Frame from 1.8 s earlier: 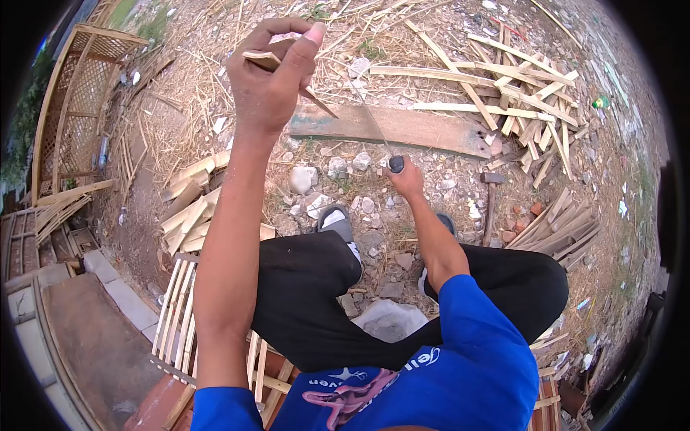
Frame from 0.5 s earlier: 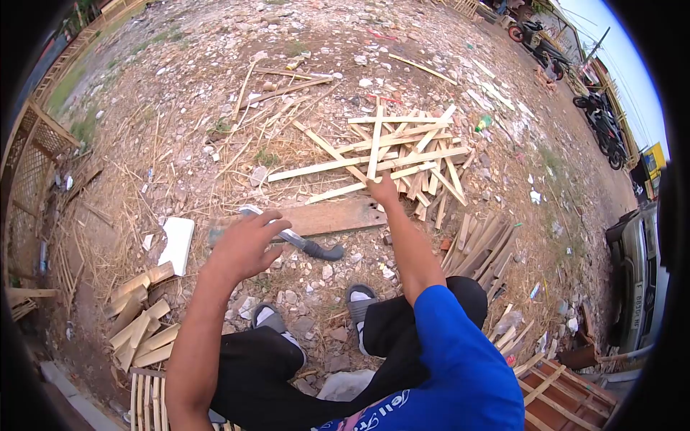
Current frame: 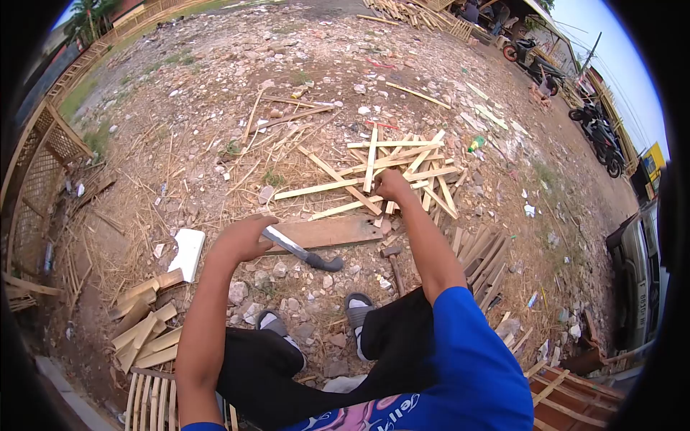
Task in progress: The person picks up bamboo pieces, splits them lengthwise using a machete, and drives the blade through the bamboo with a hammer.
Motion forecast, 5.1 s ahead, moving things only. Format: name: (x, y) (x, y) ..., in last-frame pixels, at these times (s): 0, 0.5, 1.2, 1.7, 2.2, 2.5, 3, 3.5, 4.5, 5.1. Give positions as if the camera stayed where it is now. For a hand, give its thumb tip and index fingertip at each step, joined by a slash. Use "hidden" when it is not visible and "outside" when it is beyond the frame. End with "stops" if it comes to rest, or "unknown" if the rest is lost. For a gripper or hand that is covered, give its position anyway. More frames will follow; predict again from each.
left hand: (272, 244)/(273, 222) (216, 315)/(200, 289) (229, 399)/(208, 390) (242, 413)/(222, 402) (232, 405)/(220, 399) (254, 409)/(245, 404) (293, 421)/(292, 418) (285, 423)/(284, 421) outside outside
right hand: (380, 190)/(377, 188) (426, 264)/(430, 245) (448, 298)/(456, 282) (458, 291)/(465, 279) (445, 296)/(451, 280) (474, 308)/(472, 297) (416, 371)/(415, 369) (414, 377)/(413, 374) (445, 363)/(444, 352) (435, 291)/(438, 284)

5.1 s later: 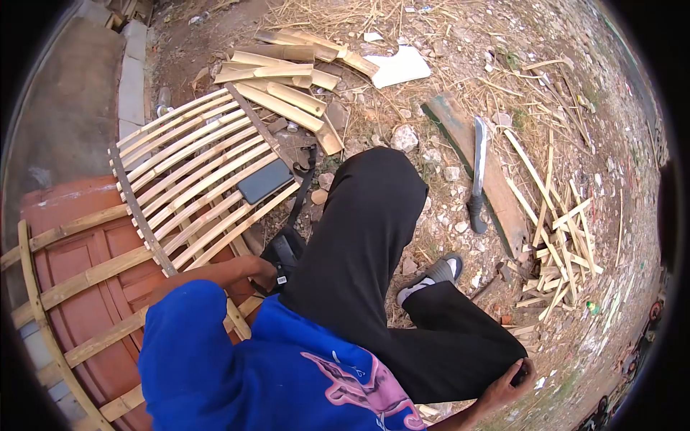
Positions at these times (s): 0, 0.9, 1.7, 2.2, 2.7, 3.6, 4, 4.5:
wide half-round bamboo piece: (291, 112) (294, 112) (340, 81) (442, 73) (595, 224) (558, 221) (555, 174) (568, 166)
left hand: (267, 287)/(267, 285) (329, 142)/(314, 146) (355, 97)/(359, 98) (457, 84)/(464, 88) (542, 231)/(532, 217) (528, 185)/(545, 145) (549, 135)/(576, 118) (564, 148)/(589, 116)
right hand: (523, 362)/(527, 360) (527, 350)/(530, 350) (525, 346)/(531, 344) (538, 268)/(550, 235) (547, 242)/(542, 225) (533, 199)/(515, 178) (469, 232)/(477, 235) (469, 214)/(484, 208)

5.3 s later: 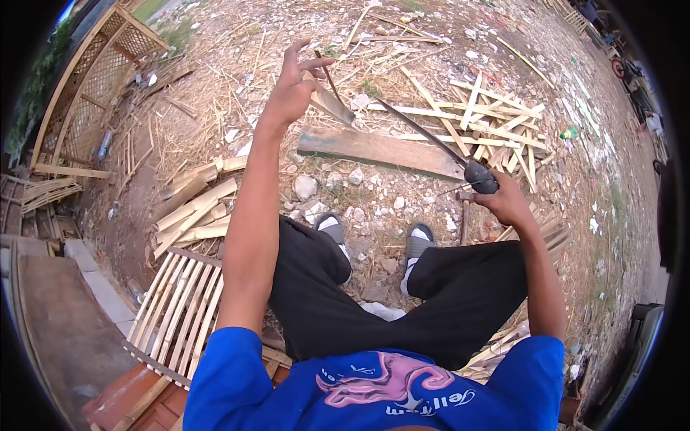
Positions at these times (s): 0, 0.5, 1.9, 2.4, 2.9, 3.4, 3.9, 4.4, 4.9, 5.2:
machete with black handle: (444, 148) (424, 152) (397, 146) (397, 141) (392, 142) (396, 145) (402, 156) (401, 153) (409, 164) (407, 156)
wide half-round bamboo piece: (329, 105) (346, 112) (364, 113) (372, 118) (371, 120) (362, 119) (370, 120) (369, 115) stops
left hand: (313, 87)/(311, 43) (325, 92)/(321, 47) (351, 100)/(375, 62) (353, 103)/(381, 69) (343, 114)/(372, 73) (334, 81)/(329, 99) (343, 83)/(335, 97) (339, 71)/(332, 88) (342, 78)/(332, 94) (352, 73)/(340, 85)
right hand: (474, 197)/(482, 179) (458, 217)/(465, 197) (409, 188)/(409, 175) (407, 177)/(411, 169) (402, 182)/(406, 173) (400, 178)/(404, 170) (409, 189)/(411, 183) (406, 189)/(408, 182) (409, 191)/(411, 187) (407, 198)/(408, 199)

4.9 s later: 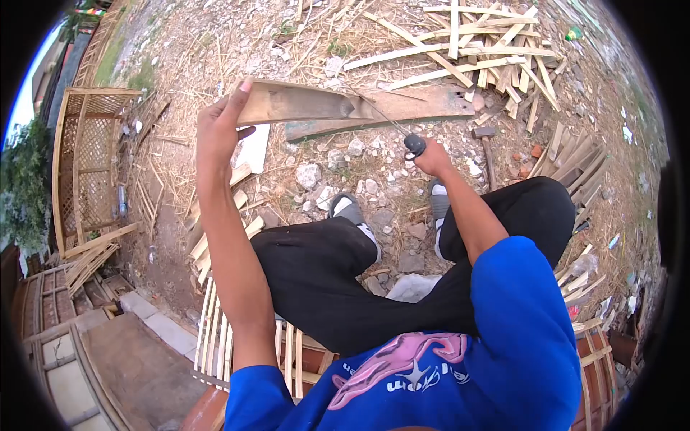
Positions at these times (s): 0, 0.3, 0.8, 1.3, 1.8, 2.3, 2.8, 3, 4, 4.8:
machete with black handle: (394, 125) (385, 117) (353, 107) (391, 118) (391, 121) (385, 115) (393, 121) (382, 117) (450, 89) (417, 108)
wide half-round bamboo piece: (307, 103) (309, 97) (309, 95) (309, 97) (300, 101) (305, 103) (303, 105) (305, 103) (292, 109) (289, 114)
left hand: (246, 80)/(255, 98) (253, 69)/(258, 84) (247, 65)/(253, 78) (252, 71)/(259, 85) (234, 78)/(242, 90) (241, 85)/(249, 89) (237, 86)/(247, 96) (241, 84)/(251, 94) (236, 94)/(246, 113) (234, 105)/(243, 112)
right hand: (411, 151)/(413, 144) (411, 159)/(413, 160) (388, 148)/(386, 135) (416, 164)/(419, 157) (415, 156)/(417, 147) (406, 150)/(408, 135) (415, 154)/(419, 142) (411, 151)/(413, 138) (466, 106)/(467, 95) (456, 131)/(454, 120)

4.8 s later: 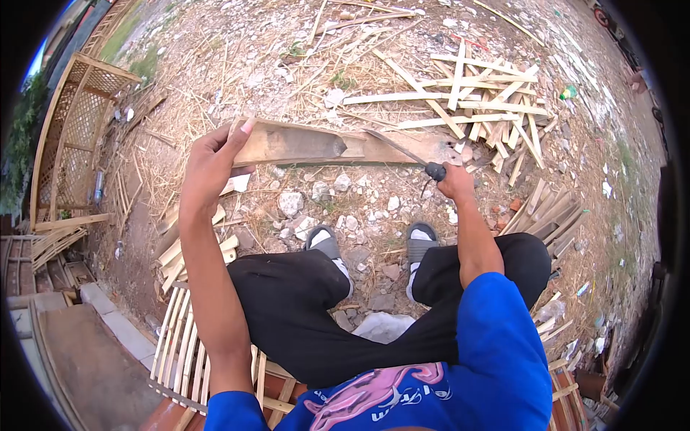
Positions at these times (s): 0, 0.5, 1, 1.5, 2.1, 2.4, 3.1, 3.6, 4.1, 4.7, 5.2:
machete with black handle: (410, 154) (402, 94) (436, 25) (508, 26) outside (319, 59) (246, 130) (312, 62) (309, 64) (310, 69) (312, 77)
wide half-round bamboo piece: (300, 144) (290, 121) (284, 134) (339, 84) (427, 85) (435, 136) (350, 108) (324, 106) (329, 109) stops
left hand: (249, 123)/(253, 132) (256, 102)/(246, 105) (196, 135)/(199, 130) (182, 122)/(195, 108) (249, 115)/(237, 101) (371, 135)/(351, 95) (370, 117)/(368, 104) (325, 95)/(306, 102) (329, 98)/(311, 99) (333, 98)/(311, 95) (341, 96)/(329, 95)
right hand: (444, 181)/(443, 170) (424, 124)/(427, 109) (453, 110)/(462, 109) (488, 80)/(487, 74) (498, 66)/(504, 58) (419, 100)/(411, 65) (386, 152)/(372, 119) (382, 170)/(387, 141) (368, 168)/(379, 143) (360, 171)/(373, 147) (365, 173)/(376, 149)

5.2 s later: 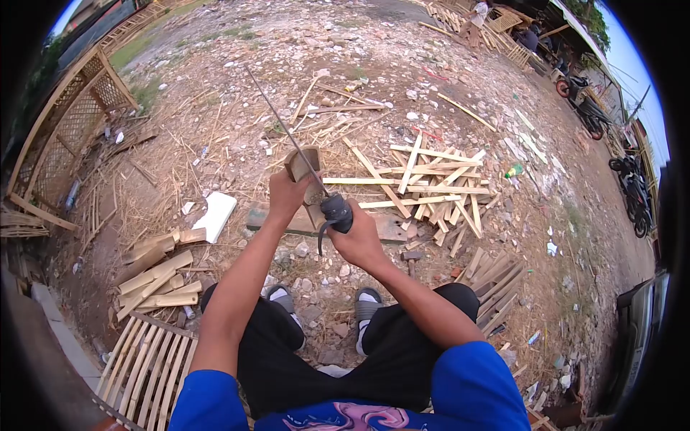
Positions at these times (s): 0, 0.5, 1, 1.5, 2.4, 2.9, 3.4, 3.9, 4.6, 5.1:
machete with black handle: (304, 157) (320, 165) (317, 162) (312, 164) (309, 167) (302, 174) (309, 177) (329, 162) (312, 175) (310, 168)
left hand: (318, 174)/(309, 172) (318, 179)/(304, 169) (318, 174)/(304, 170) (320, 194)/(311, 185) (316, 186)/(305, 177) (307, 183)/(298, 179) (302, 185)/(300, 177) (319, 172)/(309, 159) (307, 183)/(299, 178) (308, 175)/(301, 166)
right hand: (329, 226)/(338, 211) (329, 218)/(334, 204) (327, 219)/(332, 205) (320, 222)/(326, 209) (322, 232)/(329, 220) (316, 234)/(321, 220) (325, 233)/(324, 219) (326, 219)/(328, 205) (330, 232)/(325, 219) (322, 225)/(322, 211)

